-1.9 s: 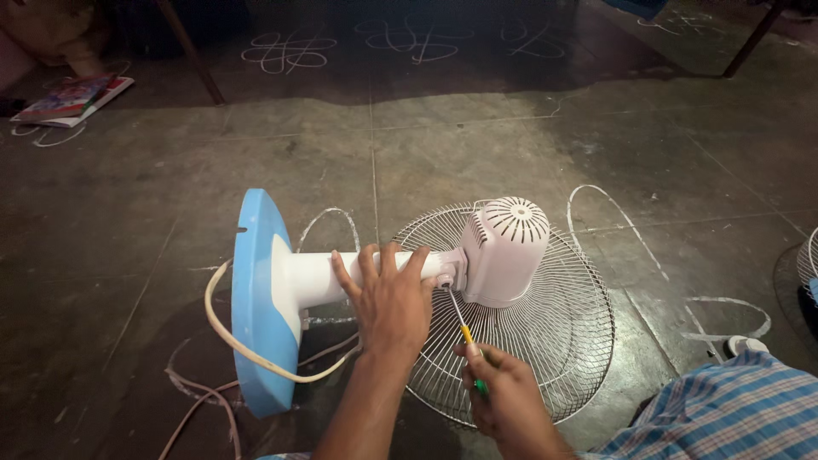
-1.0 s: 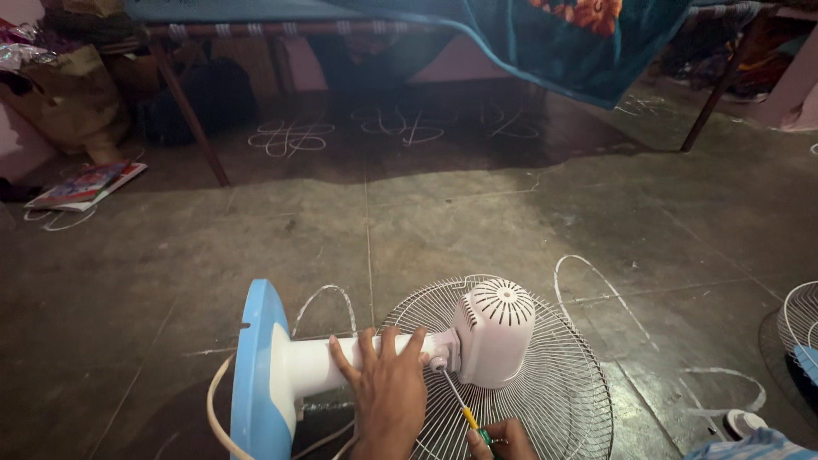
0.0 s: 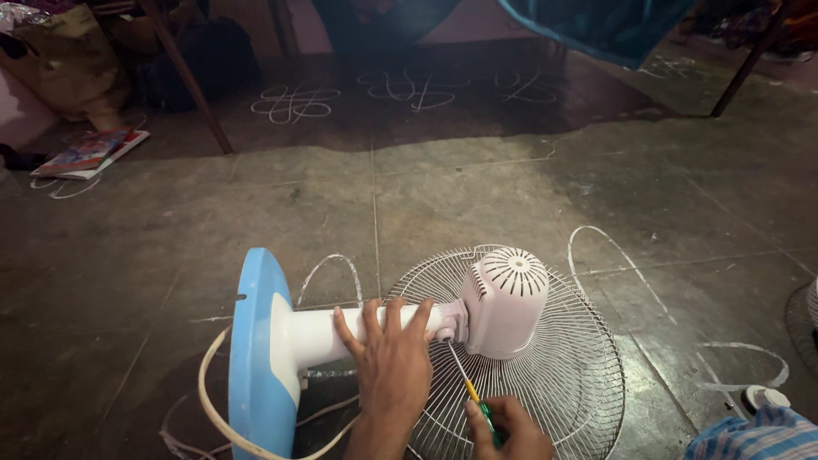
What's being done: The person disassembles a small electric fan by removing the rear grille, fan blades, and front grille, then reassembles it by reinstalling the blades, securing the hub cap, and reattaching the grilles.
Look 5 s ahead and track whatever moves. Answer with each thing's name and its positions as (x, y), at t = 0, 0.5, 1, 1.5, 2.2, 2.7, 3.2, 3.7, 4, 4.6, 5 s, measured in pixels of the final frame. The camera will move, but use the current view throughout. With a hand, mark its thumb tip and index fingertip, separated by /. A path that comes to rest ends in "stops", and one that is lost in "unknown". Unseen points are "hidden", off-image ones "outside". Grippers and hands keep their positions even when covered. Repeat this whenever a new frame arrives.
left hand: (429, 333)/(428, 297) (430, 337)/(423, 293) (430, 339)/(420, 297) (425, 353)/(417, 294) (430, 350)/(417, 293) (432, 353)/(418, 291) (433, 354)/(416, 295) (423, 328)/(414, 296) (428, 333)/(417, 292) stops
right hand: (473, 405)/(484, 406) (468, 414)/(489, 409) (472, 422)/(486, 405) (486, 396)/(482, 423) (496, 399)/(477, 408) (478, 409)/(491, 400) (467, 414)/(478, 418) (487, 402)/(464, 407) (481, 412)/(484, 410) (484, 411)/(491, 405) (479, 406)/(487, 408)

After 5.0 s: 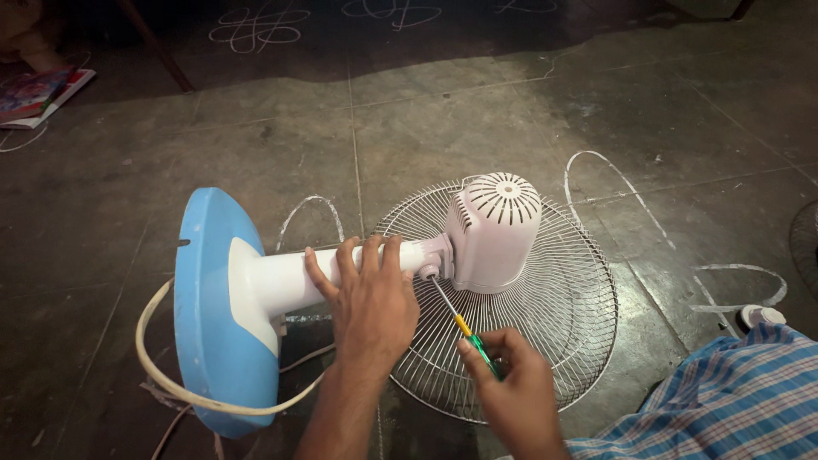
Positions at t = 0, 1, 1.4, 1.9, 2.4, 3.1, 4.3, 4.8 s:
right hand: (463, 345)/(471, 346) (469, 349)/(475, 351) (459, 345)/(467, 341) (458, 346)/(477, 347) (466, 348)/(467, 363) (479, 339)/(464, 348) (462, 347)/(475, 341) (463, 347)/(475, 337)

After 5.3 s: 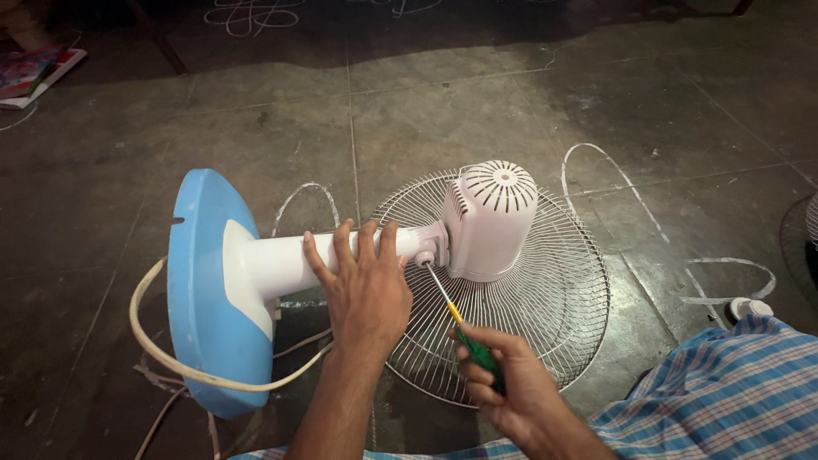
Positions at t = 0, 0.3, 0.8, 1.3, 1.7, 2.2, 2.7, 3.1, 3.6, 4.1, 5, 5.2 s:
left hand: (404, 262)/(388, 224) (404, 262)/(388, 224) (402, 265)/(387, 225) (403, 263)/(388, 226) (402, 264)/(387, 226) (400, 265)/(385, 228) (401, 265)/(386, 224) (400, 263)/(387, 225) (401, 262)/(388, 227) (398, 262)/(386, 227) (424, 265)/(384, 231) (425, 266)/(384, 230)
right hand: (470, 330)/(465, 338) (457, 334)/(468, 330) (459, 339)/(468, 344) (469, 331)/(459, 339) (459, 336)/(467, 325) (476, 333)/(473, 340) (456, 337)/(467, 333) (456, 336)/(468, 327) (471, 319)/(454, 336) (451, 332)/(458, 335) (465, 320)/(451, 342) (471, 333)/(468, 338)

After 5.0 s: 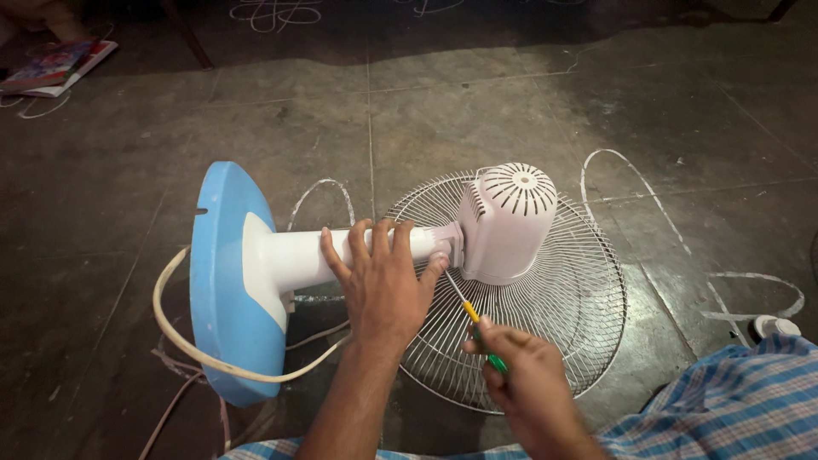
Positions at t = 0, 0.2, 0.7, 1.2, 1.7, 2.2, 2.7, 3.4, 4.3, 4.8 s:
green and yellow screwdriver: (476, 318) (476, 319) (476, 318) (473, 317) (471, 321) (473, 319) (477, 319) (471, 321) (690, 227) (666, 256)
left hand: (444, 261)/(406, 226) (445, 262)/(405, 225) (444, 253)/(407, 222) (428, 252)/(405, 223) (429, 253)/(406, 224) (428, 253)/(405, 226) (428, 253)/(405, 225) (443, 260)/(403, 226) (438, 272)/(410, 227) (438, 275)/(408, 221)
right hand: (483, 319)/(467, 340) (487, 333)/(484, 337) (476, 332)/(470, 341) (469, 330)/(483, 323) (487, 332)/(477, 337) (469, 328)/(483, 326) (476, 337)/(483, 331) (489, 325)/(469, 338) (687, 237)/(689, 241) (656, 267)/(678, 258)

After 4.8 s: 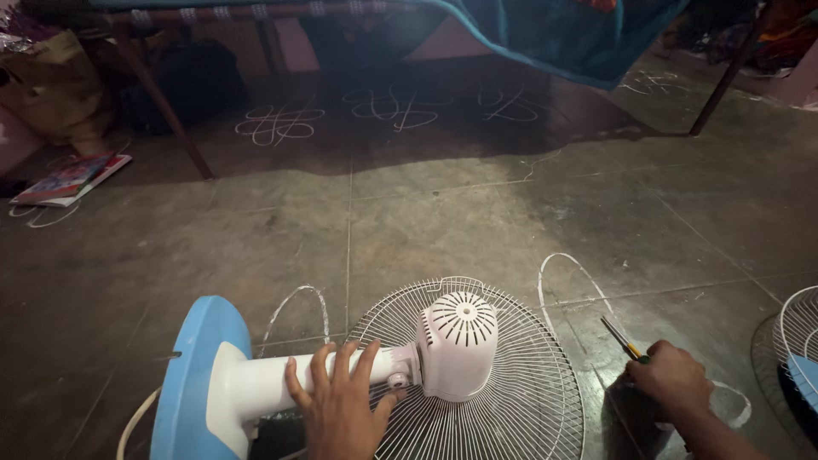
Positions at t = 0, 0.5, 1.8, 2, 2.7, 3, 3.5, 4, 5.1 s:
blue and white table fan with rear grille: (396, 363) (396, 365) (376, 341) (368, 320) (377, 288) (387, 323) (386, 322) (377, 304) (377, 304)
left hand: (400, 396)/(372, 338) (403, 396)/(382, 341) (378, 369)/(358, 324) (370, 334)/(355, 311) (370, 272)/(377, 279) (369, 279)/(379, 288) (366, 283)/(376, 291) (315, 264)/(316, 259) outside/(580, 458)
right hand: (629, 367)/(650, 355) (572, 355)/(585, 317) (450, 390)/(455, 300) (442, 352)/(445, 310) (496, 191)/(502, 186) (494, 224)/(504, 226) (493, 226)/(508, 220) (545, 263)/(574, 238) (596, 341)/(625, 329)

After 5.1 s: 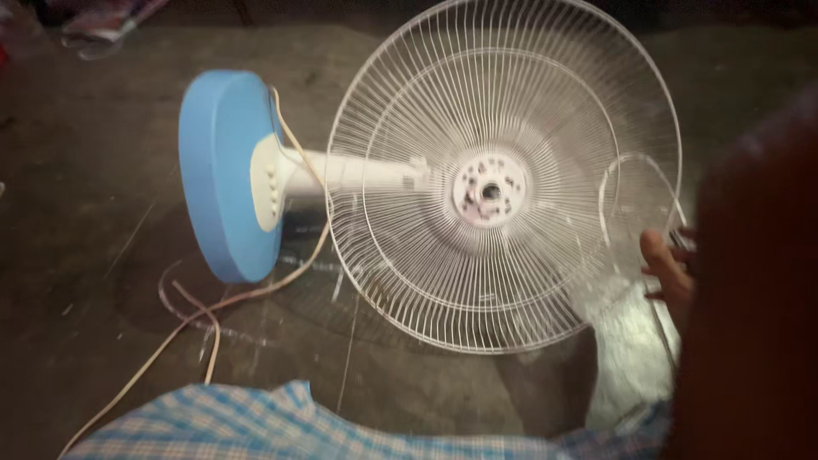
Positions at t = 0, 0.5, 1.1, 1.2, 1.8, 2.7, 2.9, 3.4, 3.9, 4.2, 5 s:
left hand: outside/(638, 277) (689, 362)/(622, 206) (665, 268)/(576, 214) (631, 234)/(574, 199) (555, 177)/(611, 165) outside outside outside outside outside outside
right hand: (649, 242)/(685, 239) (653, 215)/(660, 216) (764, 215)/(700, 232) outside/(727, 221) outside outside outside outside outside outside outside

